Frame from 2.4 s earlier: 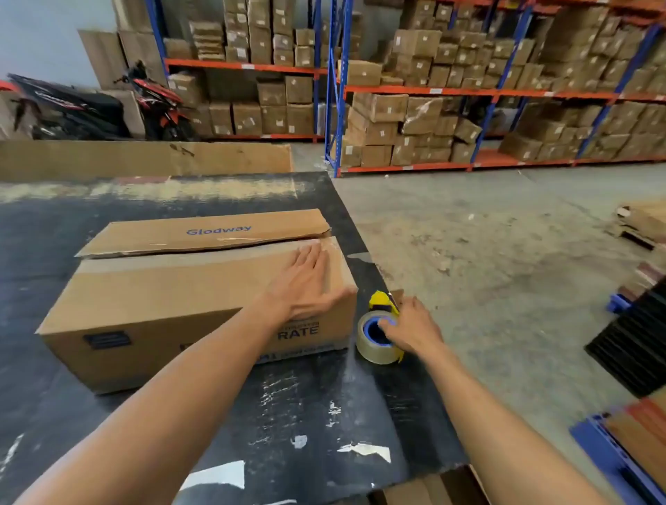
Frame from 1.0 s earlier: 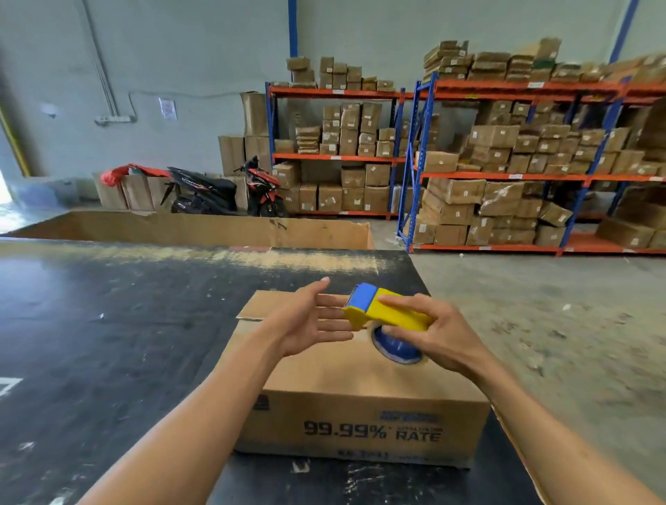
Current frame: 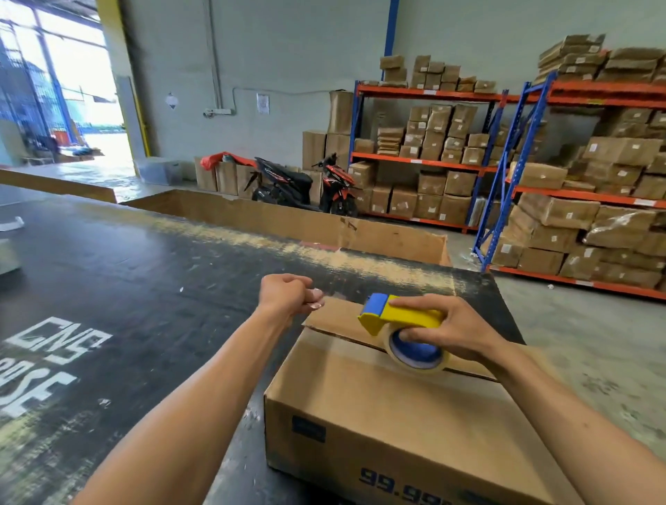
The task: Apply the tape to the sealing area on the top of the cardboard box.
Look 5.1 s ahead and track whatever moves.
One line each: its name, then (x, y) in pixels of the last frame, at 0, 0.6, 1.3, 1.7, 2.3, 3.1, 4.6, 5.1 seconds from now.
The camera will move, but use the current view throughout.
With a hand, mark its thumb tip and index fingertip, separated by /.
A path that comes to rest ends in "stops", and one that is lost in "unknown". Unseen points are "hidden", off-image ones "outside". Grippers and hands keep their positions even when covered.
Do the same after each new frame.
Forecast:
yellow and blue tape dispenser: (404, 329) (379, 338) (375, 337) (378, 339) (427, 357) (520, 381) (584, 396) (521, 373)
Glodway cardboard box: (416, 411) (416, 411) (416, 411) (416, 411) (416, 411) (416, 411) (422, 411) (380, 396)
left hand: (311, 301)/(312, 289) (292, 332)/(291, 322) (325, 333)/(326, 323) (340, 355)/(325, 318) (402, 389)/(382, 337) (417, 400)/(393, 341) (553, 453)/(499, 371) (513, 427)/(465, 351)
right hand: (402, 334)/(392, 302) (371, 333)/(354, 316) (363, 336)/(346, 315) (369, 336)/(353, 317) (415, 355)/(397, 336) (504, 378)/(478, 353) (562, 391)/(534, 368) (501, 369)/(477, 348)

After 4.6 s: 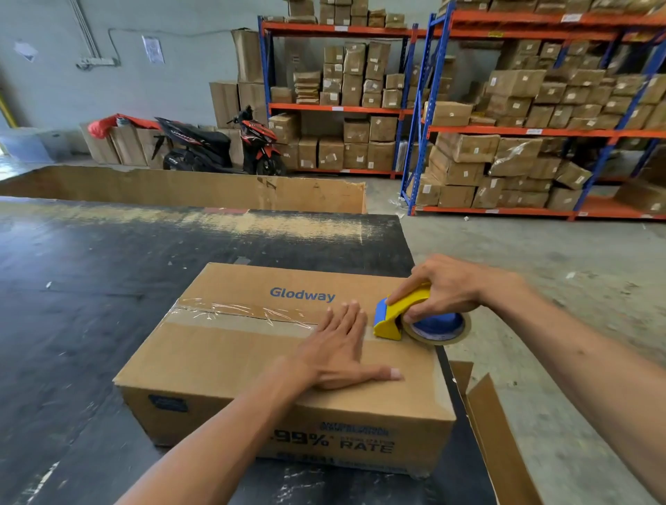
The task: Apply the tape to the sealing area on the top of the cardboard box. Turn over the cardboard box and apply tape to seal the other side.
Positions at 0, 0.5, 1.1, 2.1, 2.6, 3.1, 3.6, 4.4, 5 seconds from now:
yellow and blue tape dispenser: (420, 315) (371, 306) (422, 314) (429, 324) (423, 328) (441, 313) (417, 295) (379, 331) (349, 337)
Glodway cardboard box: (293, 359) (250, 355) (244, 352) (244, 352) (244, 352) (245, 352) (323, 349) (313, 346) (294, 357)
left hand: (394, 370)/(364, 307) (363, 356)/(333, 294) (371, 359)/(336, 296) (401, 357)/(375, 300) (399, 356)/(376, 299) (389, 311)/(360, 292) (363, 377)/(384, 336) (351, 399)/(350, 333) (235, 289)/(287, 319)
right hand: (403, 315)/(383, 299) (351, 306)/(335, 291) (408, 317)/(390, 296) (423, 335)/(400, 315) (423, 346)/(397, 325) (438, 327)/(420, 300) (411, 275)/(417, 255) (374, 310)/(383, 283) (349, 354)/(356, 297)

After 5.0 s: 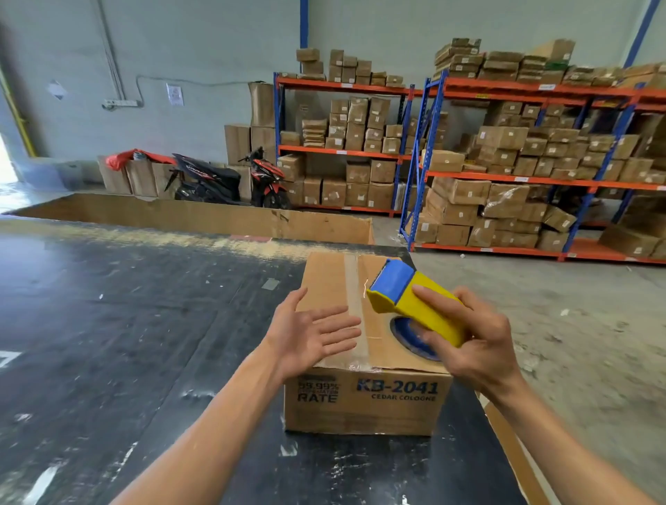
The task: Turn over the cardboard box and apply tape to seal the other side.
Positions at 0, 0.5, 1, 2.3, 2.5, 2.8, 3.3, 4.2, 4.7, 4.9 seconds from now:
yellow and blue tape dispenser: (416, 312) (375, 327) (384, 327) (369, 361) (367, 359) (367, 360) (403, 364) (437, 367) (441, 366) (443, 365)
left hand: (314, 287)/(349, 313) (330, 314)/(339, 315) (295, 310)/(298, 308) (311, 359)/(314, 321) (314, 365)/(321, 334) (312, 367)/(318, 334) (316, 368)/(323, 334) (360, 372)/(368, 337) (396, 372)/(398, 329) (406, 375)/(405, 338)
right hand: (417, 324)/(420, 286) (372, 351)/(366, 307) (382, 350)/(374, 310) (372, 383)/(350, 352) (370, 383)/(349, 352) (370, 384)/(346, 354) (408, 386)/(381, 361) (443, 391)/(412, 361) (447, 389)/(420, 365) (449, 385)/(421, 363)

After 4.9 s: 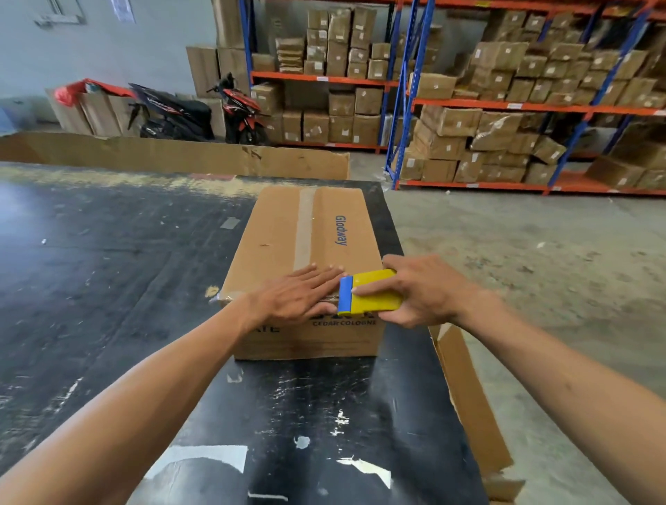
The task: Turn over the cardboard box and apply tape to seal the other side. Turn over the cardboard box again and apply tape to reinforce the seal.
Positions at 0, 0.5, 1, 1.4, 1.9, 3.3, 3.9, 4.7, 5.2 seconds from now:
yellow and blue tape dispenser: (373, 293) (418, 292) (416, 295) (447, 291) (420, 324) (398, 255) (372, 250) (381, 246) (391, 236)
Glodway cardboard box: (305, 271) (307, 269) (307, 269) (307, 269) (307, 269) (277, 279) (289, 285) (282, 285) (280, 275)
left hand: (338, 305)/(347, 269) (336, 306)/(344, 265) (367, 306)/(370, 270) (367, 308)/(368, 271) (367, 309)/(367, 273) (341, 286)/(312, 254) (347, 303)/(314, 247) (359, 330)/(359, 268) (384, 300)/(345, 255)
right hand: (375, 312)/(353, 292) (429, 315)/(400, 291) (426, 319)/(399, 293) (457, 317)/(428, 285) (439, 347)/(417, 332) (390, 261)/(385, 233) (361, 249)/(360, 221) (370, 239)/(376, 216) (382, 228)/(388, 205)

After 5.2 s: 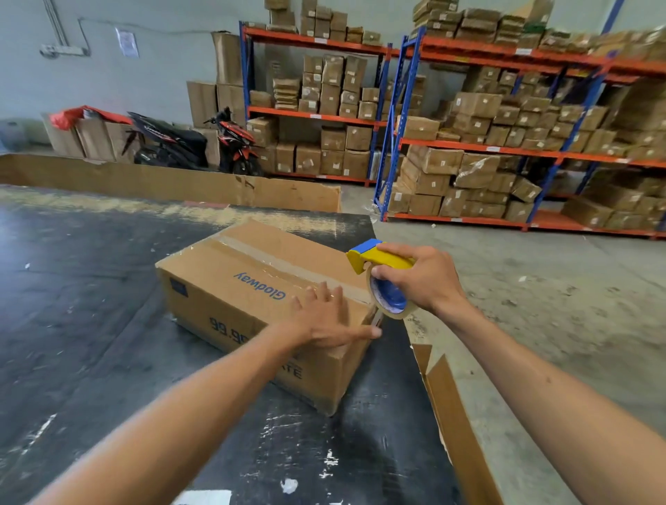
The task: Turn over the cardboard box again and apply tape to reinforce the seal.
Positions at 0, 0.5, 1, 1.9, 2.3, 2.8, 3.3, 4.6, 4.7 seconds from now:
yellow and blue tape dispenser: (382, 273) (359, 276) (343, 285) (359, 296) (352, 314) (342, 325) (326, 325) (293, 335) (293, 334)
Glodway cardboard box: (273, 307) (307, 314) (297, 309) stops
left hand: (375, 335)/(337, 289) (289, 364)/(305, 305) (324, 341)/(323, 305) (313, 343)/(320, 307) (284, 283)/(299, 292) (299, 308)/(303, 303) (266, 312)/(258, 293) (215, 331)/(199, 293) (239, 328)/(241, 290)
right hand: (373, 265)/(379, 243) (352, 269)/(357, 248) (334, 278)/(339, 256) (349, 289)/(354, 264) (342, 314)/(341, 283) (341, 345)/(334, 309) (324, 348)/(318, 308) (289, 363)/(277, 335) (287, 363)/(276, 335)

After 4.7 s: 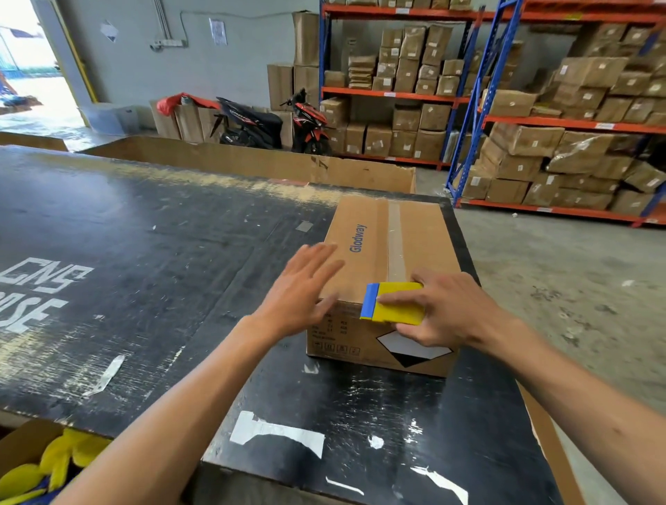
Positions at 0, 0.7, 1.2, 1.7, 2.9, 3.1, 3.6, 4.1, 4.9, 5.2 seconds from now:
yellow and blue tape dispenser: (395, 302) (399, 301) (433, 305) (434, 306) (488, 309) (494, 311) (523, 320) (566, 329) (498, 332) (508, 319)
left hand: (338, 292)/(342, 258) (350, 306)/(356, 273) (352, 302)/(361, 272) (387, 309)/(398, 278) (422, 315)/(436, 288) (422, 315)/(435, 287) (444, 315)/(448, 281) (461, 317)/(466, 286) (463, 319)/(488, 295) (475, 321)/(462, 310)
right hand: (391, 328)/(377, 301) (397, 326)/(380, 298) (438, 324)/(411, 303) (438, 329)/(414, 308) (494, 334)/(465, 305) (501, 334)/(471, 302) (535, 341)/(504, 308) (576, 358)/(549, 322) (505, 355)/(488, 332) (502, 333)/(492, 310)

